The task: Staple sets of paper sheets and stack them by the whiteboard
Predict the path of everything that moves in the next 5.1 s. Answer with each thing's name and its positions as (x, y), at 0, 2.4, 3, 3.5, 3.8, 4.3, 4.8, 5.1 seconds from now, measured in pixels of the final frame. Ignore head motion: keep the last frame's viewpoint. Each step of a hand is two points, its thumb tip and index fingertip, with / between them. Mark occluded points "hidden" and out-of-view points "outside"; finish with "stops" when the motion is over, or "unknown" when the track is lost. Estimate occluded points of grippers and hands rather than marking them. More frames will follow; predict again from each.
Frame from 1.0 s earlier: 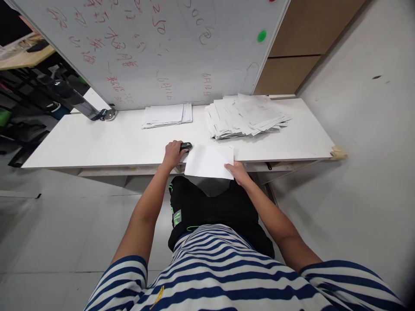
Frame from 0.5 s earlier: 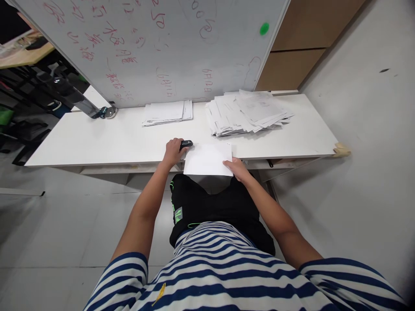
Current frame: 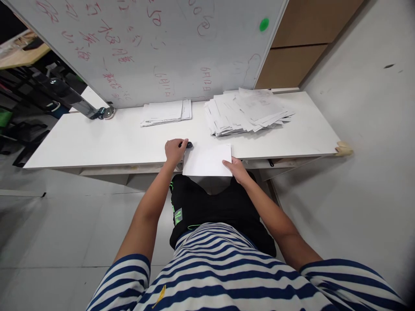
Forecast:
set of white paper sheets: (207, 160) hidden (162, 112) stops
left hand: (186, 139)/(187, 146) (195, 141)/(190, 145) (191, 140)/(188, 144) stops

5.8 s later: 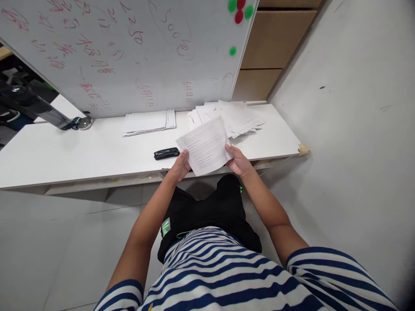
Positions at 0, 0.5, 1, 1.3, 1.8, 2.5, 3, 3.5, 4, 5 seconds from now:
printed paper sheet: (205, 148) (215, 155) (216, 155) (215, 155) (209, 155) (196, 157) hidden hidden hidden hidden
set of white paper sheets: (241, 117) (235, 117) (235, 117) (235, 114) (238, 134) (216, 151) (210, 158) (214, 152) (204, 146) (209, 164)
left hand: (187, 149)/(194, 150) (195, 155)/(193, 160) (195, 156)/(193, 161) (195, 156)/(194, 161) (197, 154)/(195, 157) (195, 149)/(191, 159) (199, 155)/(196, 153) (197, 151)/(195, 151) (191, 152)/(190, 152) (197, 162)/(195, 160)
right hand: (225, 146)/(219, 145) (235, 116)/(234, 114) (234, 117)/(232, 119) (237, 115)/(234, 117) (251, 141)/(247, 144) (229, 163)/(231, 165) (229, 163)/(228, 168) (228, 150)/(234, 144) (216, 148)/(216, 149) (221, 170)/(221, 166)

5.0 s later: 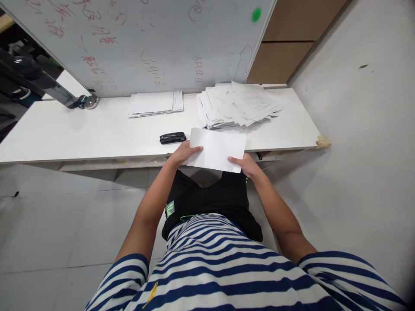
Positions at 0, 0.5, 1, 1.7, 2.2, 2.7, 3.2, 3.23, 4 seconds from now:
black stapler: (172, 137) (172, 137) (176, 138) (175, 141) (182, 140) (179, 141) (174, 137) (174, 136) (172, 140)
set of white paper sheets: (216, 150) (217, 151) (210, 149) (201, 153) (200, 155) (203, 153) (217, 136) (217, 136) (204, 136)
left hand: (203, 148)/(201, 146) (197, 144)/(196, 143) (178, 141)/(175, 137) (173, 119)/(172, 125) (182, 127)/(177, 124) (179, 132)/(176, 125) (177, 139)/(171, 132) (177, 138)/(171, 132) (175, 142)/(172, 137)
right hand: (228, 158)/(228, 154) (226, 159)/(227, 157) (219, 156)/(221, 154) (212, 157)/(214, 154) (209, 161)/(210, 158) (213, 156)/(215, 153) (230, 138)/(231, 136) (229, 139)/(230, 137) (216, 141)/(217, 140)

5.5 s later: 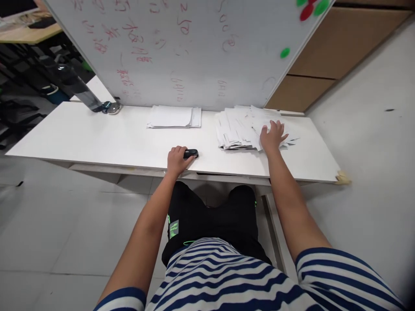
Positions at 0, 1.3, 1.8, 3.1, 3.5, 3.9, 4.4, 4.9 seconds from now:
black stapler: (189, 154) (188, 152) (182, 150) (178, 152) stops
set of white paper sheets: (269, 124) (275, 127) (251, 123) (237, 149) (229, 152) (223, 150) (223, 155) (223, 154)
left hand: (193, 155)/(188, 151) (192, 155)/(186, 150) (186, 151)/(177, 144) (214, 153)/(212, 155) (210, 156)/(209, 153) stops
right hand: (264, 128)/(269, 121) (271, 132)/(265, 139) (258, 140)/(247, 142) (251, 154)/(249, 150) (242, 154)/(243, 150) (234, 157)/(230, 154) (235, 159)/(234, 161) (239, 158)/(235, 155)

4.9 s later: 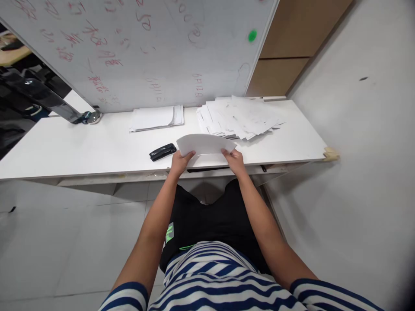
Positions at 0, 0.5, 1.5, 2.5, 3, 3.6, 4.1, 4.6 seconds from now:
black stapler: (163, 152) (163, 152) (163, 152) (163, 152) (165, 147) (178, 154) (183, 156) (187, 156)
set of white paper sheets: (206, 146) (205, 142) (206, 143) (206, 142) (224, 150) (206, 165) (203, 170) (202, 170)
left hand: (194, 151)/(192, 150) (193, 152)/(191, 151) (193, 151)/(191, 151) (192, 150)/(190, 151) (169, 151)/(163, 144) (178, 158)/(178, 152) (182, 140)/(182, 141) (188, 144)/(186, 145)
right hand: (222, 148)/(221, 146) (219, 149)/(217, 149) (219, 150)/(218, 150) (219, 150)/(218, 152) (233, 166)/(233, 163) (219, 176)/(218, 172) (217, 177)/(216, 175) (216, 180)/(213, 180)

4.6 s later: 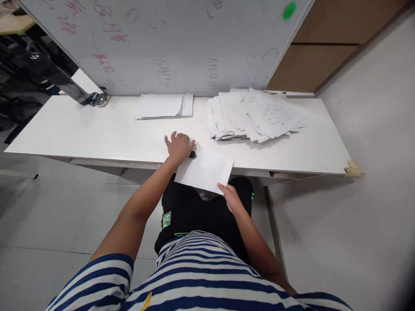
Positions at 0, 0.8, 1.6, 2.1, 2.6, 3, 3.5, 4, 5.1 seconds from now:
black stapler: (191, 154) (185, 150) (187, 149) (187, 149) (192, 150) (189, 151) (188, 149) (189, 147) (185, 146)
set of white paper sheets: (205, 170) (211, 161) (232, 149) (227, 156) (188, 112) (163, 102) (159, 106) stops
printed white paper sheets: (276, 112) (276, 112) (276, 112) (276, 112) (276, 112) (276, 112) (276, 112) (267, 110) (250, 124)
left hand: (193, 141)/(190, 141) (173, 129)/(174, 130) (177, 138)/(179, 140) (176, 138)/(180, 142) (187, 148)/(186, 148) (195, 151)/(188, 150) (193, 149)/(186, 149) (192, 149)/(185, 148) (188, 150)/(176, 135)
right hand: (217, 183)/(214, 181) (225, 173)/(222, 181) (234, 162)/(231, 172) (234, 170)/(227, 179) (197, 122)/(194, 139) (164, 106)/(162, 108) (157, 110)/(161, 113) (249, 117)/(261, 107) (279, 135)/(260, 128)

